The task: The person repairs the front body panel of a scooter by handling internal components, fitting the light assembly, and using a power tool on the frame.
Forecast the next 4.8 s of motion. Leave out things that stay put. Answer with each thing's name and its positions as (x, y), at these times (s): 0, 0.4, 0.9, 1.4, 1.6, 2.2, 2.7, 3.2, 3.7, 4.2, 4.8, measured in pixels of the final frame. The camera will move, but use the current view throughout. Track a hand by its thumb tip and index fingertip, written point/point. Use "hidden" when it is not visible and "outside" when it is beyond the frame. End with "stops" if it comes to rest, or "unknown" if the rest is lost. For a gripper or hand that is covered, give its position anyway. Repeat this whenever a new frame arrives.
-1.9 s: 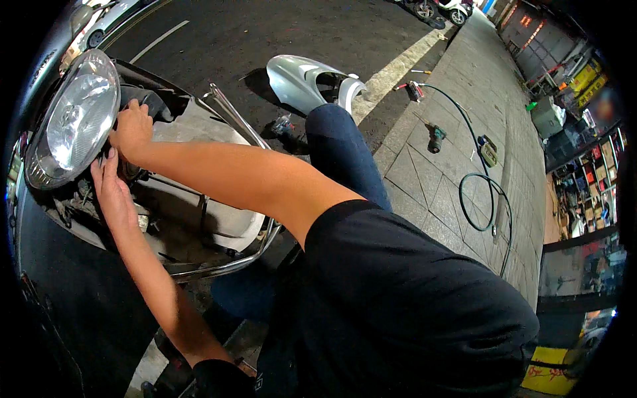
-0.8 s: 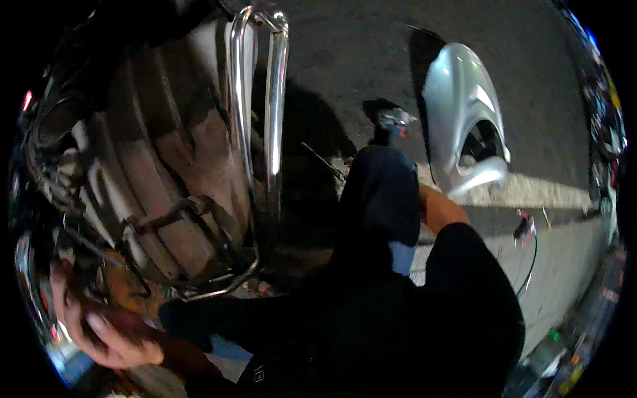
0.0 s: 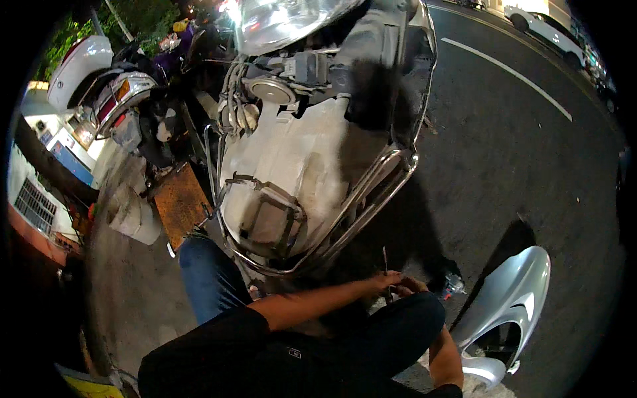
blue and grey cordless impact wrench: (447, 285) (447, 285) (458, 272) (514, 226) (427, 275) (423, 244) (425, 288) (347, 295) (221, 229) (206, 182) (207, 175)
steel socket extension bar: (386, 274) (370, 290) (299, 207) (349, 27) (400, 59) (394, 119) (366, 83) (356, 101) (330, 99) (311, 81) (302, 64)
left hand: (399, 275)/(398, 279) (368, 294)/(370, 288) (309, 218)/(338, 221) outside outside/(418, 9) (400, 86)/(422, 84) (369, 48)/(375, 37) (355, 62)/(358, 49) (257, 76)/(259, 64) (270, 65)/(271, 47) (276, 56)/(288, 45)
right hand: (408, 287)/(405, 283) (438, 288)/(436, 290) (453, 271)/(448, 275) (492, 219)/(490, 203) (434, 252)/(455, 223) (432, 248)/(446, 235) (427, 272)/(449, 252) (393, 257)/(424, 225) (339, 217)/(372, 169) (309, 178)/(336, 117) (299, 159)/(321, 80)

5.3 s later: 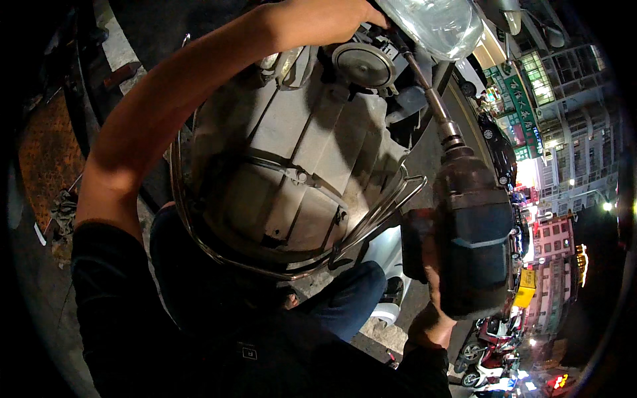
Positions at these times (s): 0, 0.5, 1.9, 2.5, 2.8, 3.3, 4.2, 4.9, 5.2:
blue and grey cordless impact wrench: (470, 237) (417, 240) (424, 234) (424, 229) (427, 226) (427, 227) (430, 275) (337, 246) (313, 250)
steel socket extension bar: (433, 99) (408, 90) (411, 88) (406, 85) (410, 85) (413, 83) (438, 168) (343, 223) (331, 221)
left hand: (356, 20)/(375, 22) (358, 19)/(375, 22) (358, 27)/(373, 26) (354, 23)/(371, 24) (354, 23)/(370, 25) (360, 19)/(377, 22) (386, 198)/(421, 193) (172, 78)/(170, 65) (214, 115)/(221, 110)
right hand: (417, 233)/(471, 190) (403, 217)/(452, 180) (405, 221)/(446, 212) (409, 226)/(451, 210) (411, 226)/(453, 206) (413, 224)/(455, 195) (420, 255)/(438, 244) (325, 250)/(344, 240) (321, 259)/(323, 250)

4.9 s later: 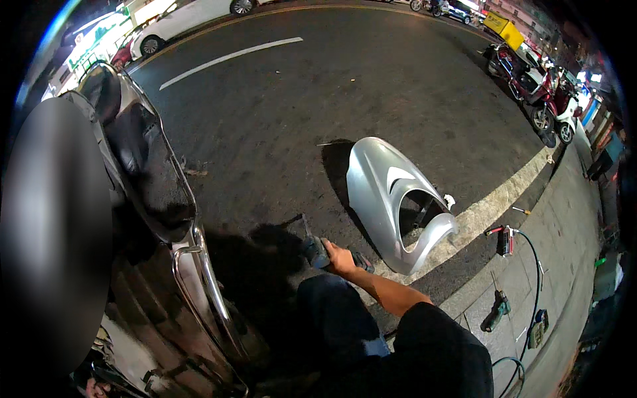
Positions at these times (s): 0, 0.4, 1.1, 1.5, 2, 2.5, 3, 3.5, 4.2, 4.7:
blue and grey cordless impact wrench: (321, 254) (316, 276) (327, 271) stops
steel socket extension bar: (308, 227) (300, 236) stops
left hand: (96, 391)/(93, 379) (110, 385)/(111, 374) outside/(423, 346) unknown
right hand: (323, 263)/(322, 238) (332, 269)/(325, 261) (259, 350)/(239, 297) (492, 226)/(490, 230) (429, 129)/(432, 138) (291, 48)/(293, 49) (183, 59)/(185, 63) (137, 100)/(139, 102) unknown

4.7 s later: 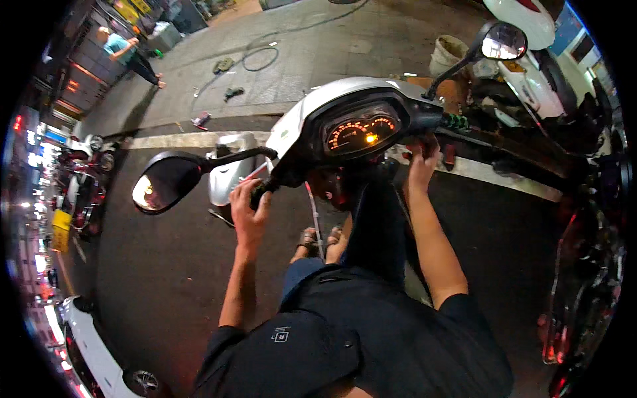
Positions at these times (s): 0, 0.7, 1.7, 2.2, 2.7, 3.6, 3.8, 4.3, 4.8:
left hand: (267, 194)/(259, 180) (298, 181)/(290, 169) (297, 175)/(291, 166) (311, 201)/(302, 187) (299, 227)/(300, 220) (296, 187)/(289, 170) (295, 182)/(288, 167) (291, 171)/(289, 164) (297, 176)/(287, 163)
right hand: (415, 144)/(423, 137) (337, 236)/(336, 229) (378, 191)/(376, 189) (457, 102)/(457, 106) (471, 130)/(471, 136) (450, 115)/(452, 120) (448, 116)/(452, 121) (445, 110)/(450, 113) (445, 108)/(449, 111)

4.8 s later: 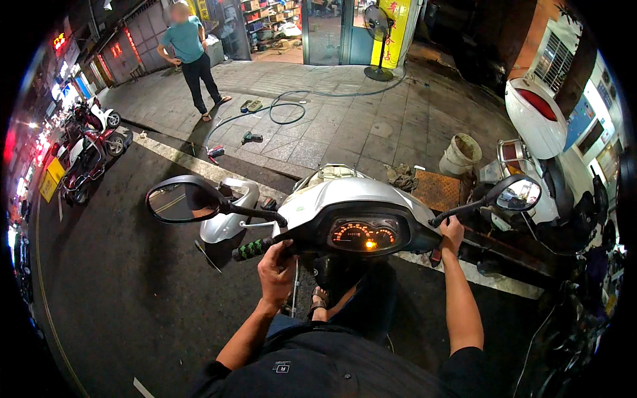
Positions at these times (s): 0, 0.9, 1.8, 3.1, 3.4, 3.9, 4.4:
left hand: (295, 257)/(289, 242) (295, 257)/(287, 243) (292, 255)/(285, 238) (285, 252)/(276, 240) (286, 252)/(277, 240) (276, 247)/(272, 233) (285, 249)/(279, 238)
right hand: (444, 216)/(446, 219) (444, 216)/(447, 220) (447, 210)/(450, 215) (451, 241)/(450, 235) (331, 276)/(328, 271) (285, 246)/(280, 254) (294, 252)/(288, 252)

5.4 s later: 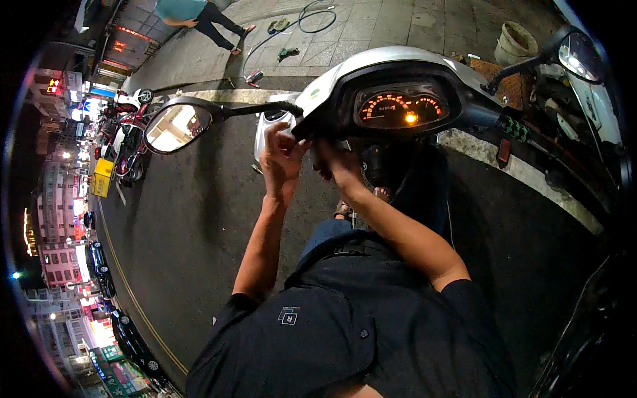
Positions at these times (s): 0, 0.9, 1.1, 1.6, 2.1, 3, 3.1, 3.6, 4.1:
left hand: (304, 143)/(291, 127) (302, 143)/(287, 114) (306, 139)/(294, 113) (306, 161)/(291, 126) (304, 159)/(294, 129) (323, 158)/(323, 133) (317, 165)/(327, 143) (308, 153)/(320, 134) (329, 139)/(340, 120)
right hand: (322, 141)/(317, 159) (321, 144)/(315, 162) (330, 141)/(324, 158) (523, 124)/(518, 125) (515, 114)/(513, 113) (539, 163)/(551, 153) (508, 150)/(522, 142) (405, 124)/(422, 113) (399, 110)/(416, 101)

